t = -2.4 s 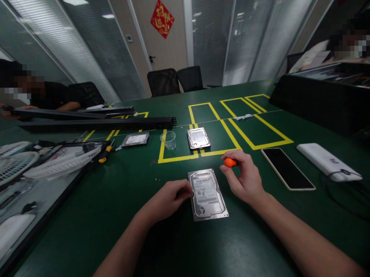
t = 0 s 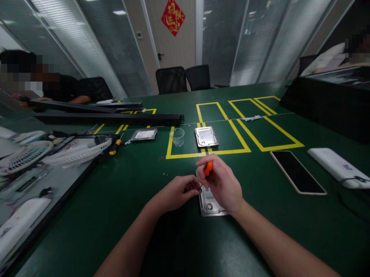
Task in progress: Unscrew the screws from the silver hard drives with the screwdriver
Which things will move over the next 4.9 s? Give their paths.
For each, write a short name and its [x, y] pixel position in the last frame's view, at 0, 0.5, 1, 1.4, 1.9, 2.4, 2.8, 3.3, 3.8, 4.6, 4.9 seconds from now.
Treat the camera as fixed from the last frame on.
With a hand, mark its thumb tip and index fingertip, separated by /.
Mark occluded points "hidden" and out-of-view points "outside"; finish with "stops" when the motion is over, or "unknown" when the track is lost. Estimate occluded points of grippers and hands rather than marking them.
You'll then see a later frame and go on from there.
orange-handled screwdriver: [208, 169] [203, 169] [195, 168] [197, 165] [198, 167] [197, 166] [197, 167] [197, 168] [197, 170] [198, 163] [197, 168]
right hand: [213, 160]/[200, 166] [209, 160]/[196, 165] [192, 156]/[187, 167] [195, 153]/[186, 164] [196, 154]/[189, 167] [195, 154]/[186, 166] [195, 156]/[189, 162] [192, 155]/[187, 169] [192, 158]/[187, 172] [189, 165]/[190, 163] [188, 173]/[193, 169]

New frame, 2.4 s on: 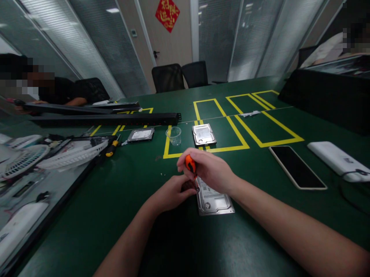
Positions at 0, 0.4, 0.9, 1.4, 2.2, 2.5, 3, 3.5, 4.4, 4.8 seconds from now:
orange-handled screwdriver: [191, 165] [191, 166] [191, 167] [192, 169] [192, 163] [191, 167] [192, 169] [191, 167] [188, 166] [232, 142]
left hand: [197, 192]/[197, 191] [197, 192]/[198, 189] [197, 192]/[197, 189] [196, 192]/[196, 189] [197, 192]/[197, 189] [196, 192]/[197, 186] [197, 191]/[197, 188] [169, 171]/[169, 169] [166, 174]/[165, 177] [186, 175]/[188, 179]
right hand: [189, 153]/[180, 165] [189, 155]/[182, 161] [186, 154]/[180, 169] [186, 158]/[181, 172] [183, 165]/[184, 163] [181, 174]/[187, 169] [179, 175]/[188, 167] [179, 174]/[186, 166] [180, 172]/[185, 169] [233, 130]/[235, 135]

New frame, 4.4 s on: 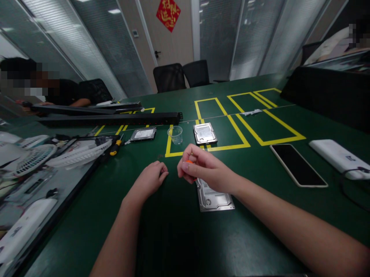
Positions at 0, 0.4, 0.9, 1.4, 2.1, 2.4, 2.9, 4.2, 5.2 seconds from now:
orange-handled screwdriver: [189, 163] [231, 139] [237, 164] [236, 176] [244, 163] [257, 156] [248, 162] [240, 164] [243, 166]
left hand: [168, 172]/[167, 175] [188, 173]/[189, 176] [223, 182]/[224, 185] [224, 183]/[224, 185] [204, 168]/[207, 171] [194, 191]/[196, 171] [198, 197]/[202, 175] stops
right hand: [181, 168]/[186, 165] [231, 128]/[234, 133] [228, 165]/[230, 167] [231, 180]/[233, 183] [231, 167]/[235, 170] [267, 144]/[256, 153] [254, 150]/[244, 161] [250, 152]/[232, 162] [240, 163]/[244, 162]

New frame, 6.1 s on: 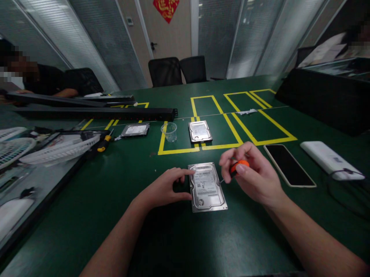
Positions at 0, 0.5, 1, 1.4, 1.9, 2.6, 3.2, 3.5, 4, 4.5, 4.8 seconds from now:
orange-handled screwdriver: [239, 167] [239, 165] [241, 166] [239, 168] [240, 167] [237, 167] [238, 170] [238, 168] [235, 170] [257, 166] [219, 204]
left hand: [191, 198]/[195, 175] [191, 198]/[195, 175] [191, 198]/[195, 175] [191, 198]/[195, 174] [191, 199]/[195, 174] [191, 199]/[195, 175] [191, 198]/[195, 175] [191, 199]/[195, 175] [191, 199]/[195, 175] [192, 199]/[195, 174] [179, 176]/[180, 164]
right hand: [234, 166]/[237, 162] [240, 162]/[238, 158] [244, 159]/[238, 160] [237, 167]/[241, 163] [241, 161]/[237, 158] [241, 158]/[236, 165] [240, 166]/[240, 163] [244, 160]/[234, 168] [241, 161]/[231, 171] [265, 167]/[249, 166] [211, 221]/[206, 204]

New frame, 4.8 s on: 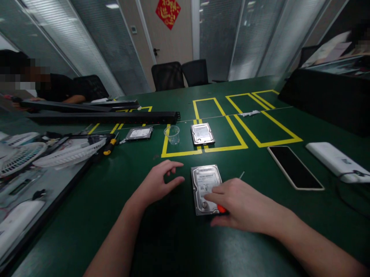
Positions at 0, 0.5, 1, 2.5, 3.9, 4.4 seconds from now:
orange-handled screwdriver: [223, 207] [220, 200] [220, 192] [229, 185] [219, 186] [217, 185]
silver hard drive: [208, 189] [207, 182] [206, 177] [207, 176] [190, 166] [190, 166]
left hand: [182, 178]/[183, 166] [159, 172]/[157, 172] [159, 173]/[158, 176] [198, 198]/[199, 198] [197, 203]/[200, 196] [197, 202]/[200, 197]
right hand: [215, 224]/[210, 207] [214, 205]/[203, 188] [213, 199]/[204, 182] [212, 188]/[213, 180] [223, 176]/[220, 193] [220, 176]/[217, 192]

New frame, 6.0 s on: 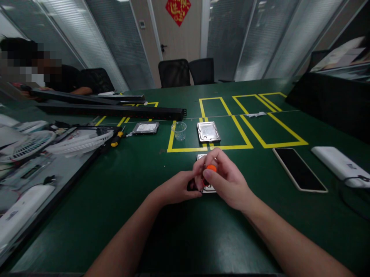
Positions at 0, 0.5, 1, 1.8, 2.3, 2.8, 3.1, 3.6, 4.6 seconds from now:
orange-handled screwdriver: [212, 170] [212, 171] [211, 175] [212, 179] [211, 179] [210, 179] [207, 177] stops
right hand: [205, 172]/[206, 169] [208, 170]/[207, 168] [210, 171]/[202, 169] [206, 180]/[207, 176] [204, 183]/[205, 177] [204, 186]/[207, 177] [209, 174]/[199, 180] [209, 175]/[199, 179] [205, 177]/[199, 174]

